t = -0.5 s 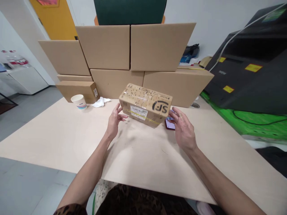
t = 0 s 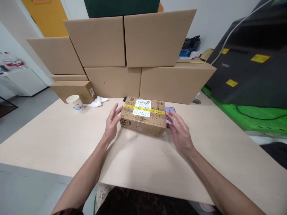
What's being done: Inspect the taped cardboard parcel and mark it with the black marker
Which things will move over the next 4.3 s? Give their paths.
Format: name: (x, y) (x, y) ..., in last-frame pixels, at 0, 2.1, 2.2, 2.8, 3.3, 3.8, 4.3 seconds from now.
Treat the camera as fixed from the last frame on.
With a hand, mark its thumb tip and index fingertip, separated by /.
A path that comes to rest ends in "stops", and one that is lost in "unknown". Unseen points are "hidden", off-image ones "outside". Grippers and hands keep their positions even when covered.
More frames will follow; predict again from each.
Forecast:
cardboard parcel with yellow tape: (143, 116) (144, 115) (147, 113) (155, 110) (147, 114) (152, 114) (147, 111)
left hand: (120, 113)/(118, 103) (120, 111)/(126, 109) (116, 113)/(132, 115) (139, 128)/(137, 111) (134, 123)/(130, 108) (122, 117)/(136, 114) (131, 121)/(129, 115)
right hand: (172, 117)/(168, 110) (165, 127)/(164, 115) (171, 130)/(173, 115) (170, 123)/(172, 108) (170, 126)/(167, 112) (178, 121)/(170, 111) (179, 125)/(173, 112)

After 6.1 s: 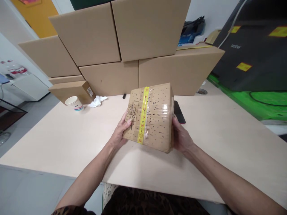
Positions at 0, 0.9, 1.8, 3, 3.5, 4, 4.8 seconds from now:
cardboard parcel with yellow tape: (149, 117) (144, 112) (155, 108) (142, 109) (148, 104) (147, 104) (153, 97)
left hand: (133, 120)/(133, 108) (126, 118)/(133, 110) (129, 129)/(130, 105) (113, 111)/(129, 105) (137, 127)/(134, 107) (135, 126)/(136, 107) (121, 123)/(133, 113)
right hand: (171, 116)/(161, 120) (162, 118)/(157, 114) (183, 114)/(168, 103) (173, 128)/(162, 112) (172, 120)/(159, 109) unknown

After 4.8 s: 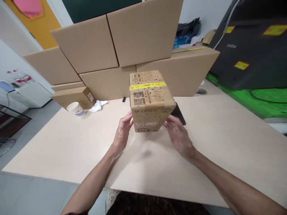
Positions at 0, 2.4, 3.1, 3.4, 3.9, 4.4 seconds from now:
cardboard parcel with yellow tape: (150, 100) (162, 126) (147, 113) (146, 114) (144, 114) (147, 110)
left hand: (120, 127)/(132, 117) (131, 120)/(136, 119) (137, 137)/(122, 113) (142, 147)/(113, 113) (118, 118)/(119, 112) (117, 113)/(122, 112)

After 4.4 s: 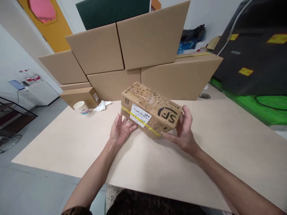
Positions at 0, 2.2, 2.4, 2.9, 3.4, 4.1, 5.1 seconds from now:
cardboard parcel with yellow tape: (150, 111) (158, 125) (160, 125) (157, 124) (157, 125) (109, 96) (128, 104)
black marker: hidden (143, 102) (143, 102) (143, 102) (143, 102) (143, 102) (175, 100)
left hand: (121, 113)/(126, 112) (125, 119)/(133, 114) (128, 123)/(130, 113) (127, 125)/(128, 108) (141, 150)/(127, 110) (117, 117)/(91, 107) (129, 124)/(106, 107)
right hand: (162, 135)/(183, 106) (184, 118)/(177, 105) (187, 115)/(178, 105) (183, 113)/(174, 107) (182, 110)/(175, 110) (156, 106)/(153, 105) (169, 98)/(171, 103)

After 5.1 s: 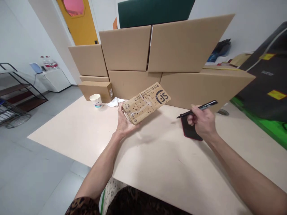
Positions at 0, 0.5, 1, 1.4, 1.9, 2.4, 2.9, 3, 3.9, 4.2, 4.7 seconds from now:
cardboard parcel with yellow tape: (145, 104) (166, 119) (168, 121) (168, 120) (169, 121) (170, 122) stops
black marker: (197, 109) (209, 138) (198, 153) (194, 152) (196, 148) (204, 145) (200, 143) (203, 141) (203, 139) (203, 139) (200, 136)
left hand: (142, 124)/(124, 102) (151, 138)/(140, 109) (151, 138)/(142, 110) (152, 137)/(142, 109) (153, 138)/(144, 110) (153, 138)/(145, 111) (154, 138)/(146, 111) (153, 138)/(146, 111) (155, 139)/(147, 112) stops
right hand: (190, 105)/(190, 111) (190, 132)/(185, 129) (171, 139)/(172, 141) (168, 136)/(168, 139) (169, 133)/(170, 137) (174, 130)/(176, 134) (174, 129)/(177, 134) (175, 128)/(177, 132) (174, 126)/(175, 128) (174, 126)/(174, 127) (174, 125)/(173, 126)

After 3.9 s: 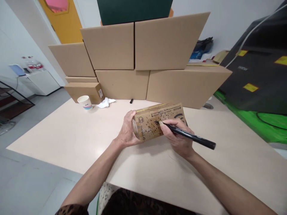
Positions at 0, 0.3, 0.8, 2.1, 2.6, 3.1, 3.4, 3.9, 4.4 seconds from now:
black marker: (187, 134) (187, 134) (183, 132) (188, 143) (182, 152) (185, 157) (183, 156) (179, 159) (175, 155)
right hand: (161, 124)/(161, 125) (161, 124)/(161, 125) (160, 123)/(160, 124) (161, 131)/(160, 132) (156, 139)/(155, 142) (160, 142)/(158, 145) (159, 142)/(158, 144) (155, 143)/(152, 144) (154, 141)/(151, 142)

